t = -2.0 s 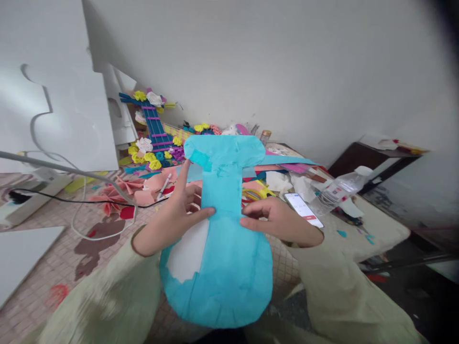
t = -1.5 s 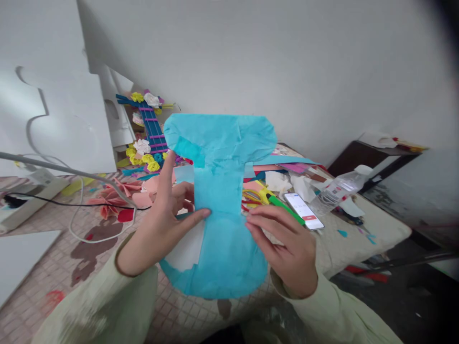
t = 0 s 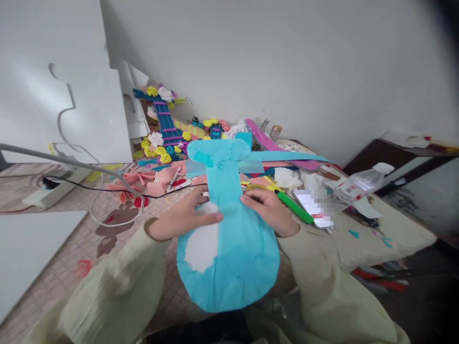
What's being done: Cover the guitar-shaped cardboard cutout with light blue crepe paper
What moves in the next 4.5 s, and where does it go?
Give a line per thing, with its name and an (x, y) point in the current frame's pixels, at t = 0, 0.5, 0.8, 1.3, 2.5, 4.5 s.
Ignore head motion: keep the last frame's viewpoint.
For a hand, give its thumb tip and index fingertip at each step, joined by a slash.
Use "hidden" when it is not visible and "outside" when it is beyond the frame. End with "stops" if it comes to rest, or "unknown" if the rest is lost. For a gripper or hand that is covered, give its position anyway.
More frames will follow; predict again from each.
guitar-shaped cutout covered in light blue crepe paper: (227, 212) (200, 232) (204, 234) (227, 273) (180, 273) (204, 238)
white hot glue gun: hidden (218, 192) (218, 192) (218, 192) (224, 186) (248, 183)
left hand: (220, 213)/(215, 187) (196, 225)/(189, 215) (205, 234)/(195, 228) (183, 286)/(190, 263) (143, 288)/(146, 295) (214, 231)/(212, 227)
right hand: (240, 198)/(239, 204) (246, 211)/(243, 200) (254, 221)/(250, 217) (258, 209)/(251, 205) (224, 182)/(222, 178) (241, 190)/(239, 189)

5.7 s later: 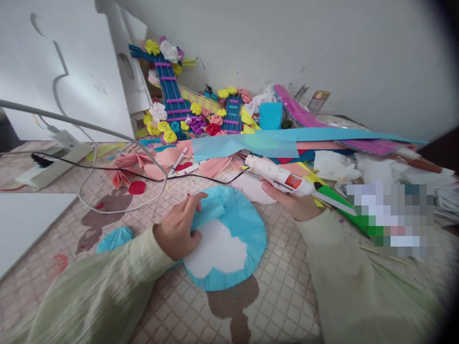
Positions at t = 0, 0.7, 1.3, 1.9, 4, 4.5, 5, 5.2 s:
white hot glue gun: (278, 176) (265, 190) (254, 202) stops
left hand: (191, 228)/(205, 198) (201, 203)/(195, 211) (202, 200)/(206, 200) (201, 200)/(207, 202) (201, 201)/(207, 204) (201, 200)/(206, 202) (199, 199)/(204, 200) (199, 198)/(203, 199)

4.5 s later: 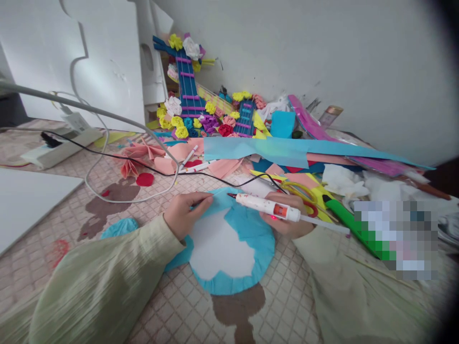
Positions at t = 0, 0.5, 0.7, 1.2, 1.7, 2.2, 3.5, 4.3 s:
white hot glue gun: (266, 206) (265, 206) (265, 205) (264, 205) (265, 206) (265, 209) (305, 199) (295, 191)
left hand: (213, 200)/(216, 202) (212, 198)/(214, 199) (211, 197)/(213, 199) (211, 197)/(213, 199) (211, 197)/(212, 199) (211, 197)/(211, 198) (218, 211)/(225, 212) (221, 223)/(232, 223)
right hand: (263, 212)/(271, 216) (263, 212)/(273, 217) (265, 212)/(275, 217) (264, 213)/(275, 218) (267, 213)/(279, 220) (268, 215)/(283, 221) (294, 204)/(301, 213) (285, 195)/(285, 194)

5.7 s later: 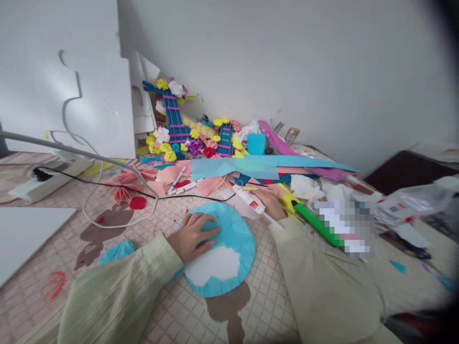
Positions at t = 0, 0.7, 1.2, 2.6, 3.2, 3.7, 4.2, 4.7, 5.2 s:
thin wooden stick: hidden hidden hidden (229, 220) (226, 223) (223, 229) (224, 235) (224, 239) (225, 243)
left hand: (213, 243)/(221, 233) (213, 245)/(221, 232) (211, 245)/(220, 233) (207, 241)/(223, 224) (211, 235)/(222, 224) (210, 237)/(220, 234) (211, 240)/(223, 238) (211, 242)/(225, 241) (211, 246)/(225, 246)
right hand: (253, 199)/(246, 195) (245, 200)/(240, 189) (301, 235)/(294, 234) (238, 220)/(227, 222) (235, 226)/(224, 227) (237, 230)/(225, 232) (237, 233)/(224, 238) (238, 237)/(227, 247) (235, 239)/(229, 249)

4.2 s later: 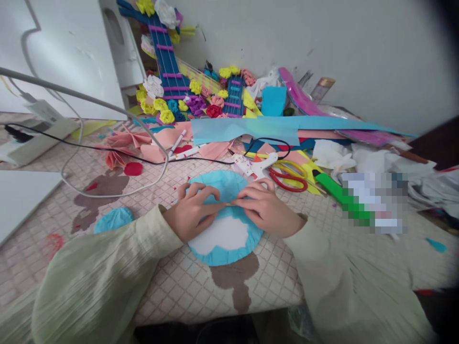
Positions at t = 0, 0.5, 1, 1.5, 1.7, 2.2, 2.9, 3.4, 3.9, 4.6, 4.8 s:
guitar-shaped cutout covered in light blue crepe paper: (207, 229) (207, 230) (207, 232) (207, 233) (208, 235) (206, 228) (205, 225) (206, 225) (194, 224) (183, 235) (170, 249)
thin wooden stick: (229, 204) (230, 209) (231, 213) (232, 216) (232, 216) (233, 197) (232, 208) (239, 222) (294, 228) hidden hidden
left hand: (214, 210)/(228, 208) (214, 212)/(231, 211) (215, 216)/(230, 216) (214, 218)/(231, 218) (213, 220)/(231, 221) (210, 204)/(222, 200) (206, 205)/(215, 206) (204, 214)/(212, 208) (191, 196)/(196, 183) (187, 198)/(183, 189) (163, 212)/(158, 200)
right hand: (244, 204)/(230, 209) (246, 208)/(233, 217) (243, 210)/(235, 220) (242, 211)/(236, 215) (241, 216)/(239, 222) (246, 199)/(235, 198) (247, 208)/(231, 211) (253, 210)/(238, 218) (306, 217)/(294, 224) (297, 252)/(286, 222) (286, 202)/(273, 190)

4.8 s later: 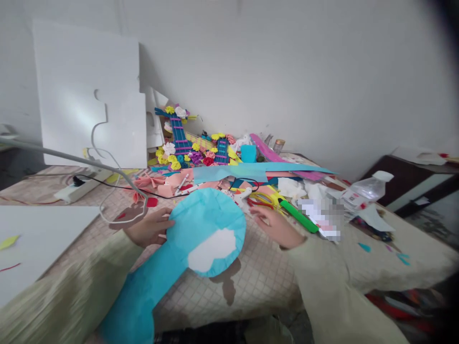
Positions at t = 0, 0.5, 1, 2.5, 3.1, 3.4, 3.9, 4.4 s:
guitar-shaped cutout covered in light blue crepe paper: (183, 248) (181, 252) (186, 245) (226, 258) (229, 259) (229, 255) (227, 251) (228, 248)
white hot glue gun: (240, 196) (232, 198) (240, 195) (268, 180) (268, 179) (270, 181) (265, 182) (263, 183)
left hand: (181, 222)/(176, 217) (165, 232)/(164, 226) (162, 234)/(163, 227) (215, 252)/(221, 233) (223, 256)/(219, 243) (225, 254)/(221, 248) (223, 245)/(222, 250) (221, 244)/(225, 244)
right hand: (255, 216)/(247, 210) (237, 200)/(235, 193) (252, 198)/(240, 190) (258, 186)/(255, 184) (259, 187)/(256, 185) (261, 187)/(258, 185) (256, 191)/(253, 189) (254, 194)/(251, 190)

